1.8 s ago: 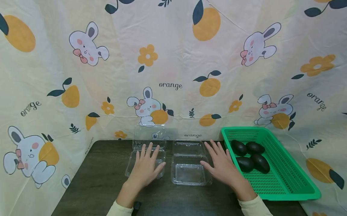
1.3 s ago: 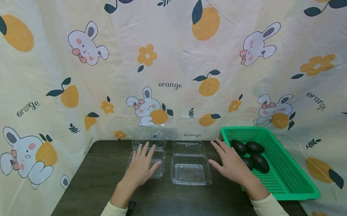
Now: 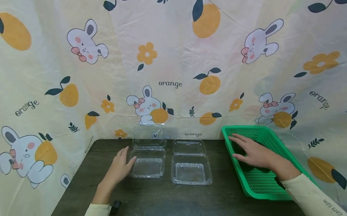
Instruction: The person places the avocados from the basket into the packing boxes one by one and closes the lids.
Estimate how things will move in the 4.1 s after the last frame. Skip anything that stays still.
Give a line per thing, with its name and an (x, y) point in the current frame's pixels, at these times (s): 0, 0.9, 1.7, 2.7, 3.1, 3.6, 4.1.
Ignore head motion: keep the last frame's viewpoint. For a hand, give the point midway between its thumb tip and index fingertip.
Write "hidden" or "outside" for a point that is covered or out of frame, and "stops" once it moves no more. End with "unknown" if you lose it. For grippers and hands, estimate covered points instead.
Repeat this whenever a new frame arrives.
left hand: (131, 152) (126, 160) (127, 162) stops
right hand: (230, 146) (239, 148) (253, 145) (261, 152) (260, 154) (261, 157) (261, 158)

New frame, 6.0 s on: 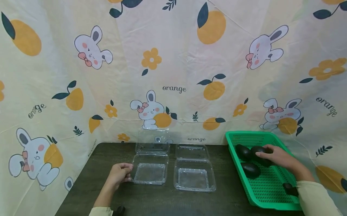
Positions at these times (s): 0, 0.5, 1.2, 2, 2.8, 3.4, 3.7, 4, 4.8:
dark avocado: (264, 157) (251, 152) (236, 149) (216, 146) (199, 145) (185, 146) (178, 151) (171, 152) (153, 162)
right hand: (261, 150) (251, 148) (234, 146) (215, 141) (197, 140) (183, 144) (176, 148) (169, 149) (153, 158)

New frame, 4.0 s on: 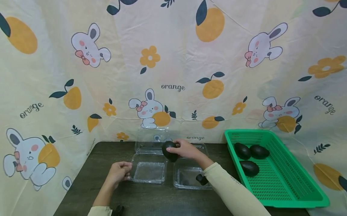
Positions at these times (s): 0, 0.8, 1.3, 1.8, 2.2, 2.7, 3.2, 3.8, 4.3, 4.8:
dark avocado: (170, 151) (152, 160) (148, 165) (144, 168) stops
right hand: (169, 148) (152, 157) (147, 162) (143, 165) (145, 162) (144, 164) (146, 163) (151, 157) (166, 149) (185, 148)

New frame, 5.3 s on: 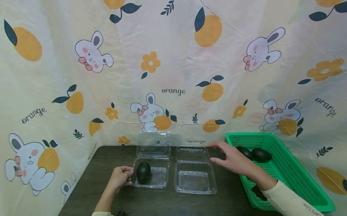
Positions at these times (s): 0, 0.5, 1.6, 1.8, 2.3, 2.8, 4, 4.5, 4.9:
dark avocado: (251, 172) (251, 172) (251, 172) (250, 170) (250, 170) (249, 170) (250, 165) (250, 159) (247, 154)
right hand: (209, 153) (228, 153) (247, 168) (247, 170) (246, 172) (245, 172) (246, 166) (247, 159) (243, 154)

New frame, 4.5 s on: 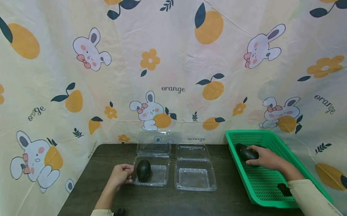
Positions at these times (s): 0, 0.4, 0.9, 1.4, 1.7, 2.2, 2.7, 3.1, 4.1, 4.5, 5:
dark avocado: (249, 156) (247, 151) (236, 145) (225, 143) (219, 143) (209, 144) (193, 145) (181, 150) (159, 165) (157, 170) (157, 170)
right hand: (246, 156) (242, 152) (231, 146) (222, 143) (215, 143) (205, 142) (190, 144) (177, 150) (157, 164) (153, 170) (154, 171)

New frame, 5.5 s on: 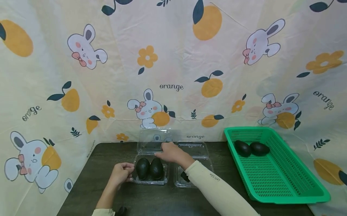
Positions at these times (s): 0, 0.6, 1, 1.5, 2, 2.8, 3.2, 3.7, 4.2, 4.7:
clear plastic clamshell box: (153, 155) (153, 155) (153, 156) (153, 156) (151, 158) (149, 167) stops
left hand: (133, 169) (133, 169) (134, 169) (133, 169) (133, 168) (125, 160) (130, 166) (131, 171) (130, 173) (130, 173)
right hand: (157, 155) (171, 137) (169, 135) (168, 132) (164, 139) (164, 163) (166, 172) (167, 175) (166, 167) (162, 171)

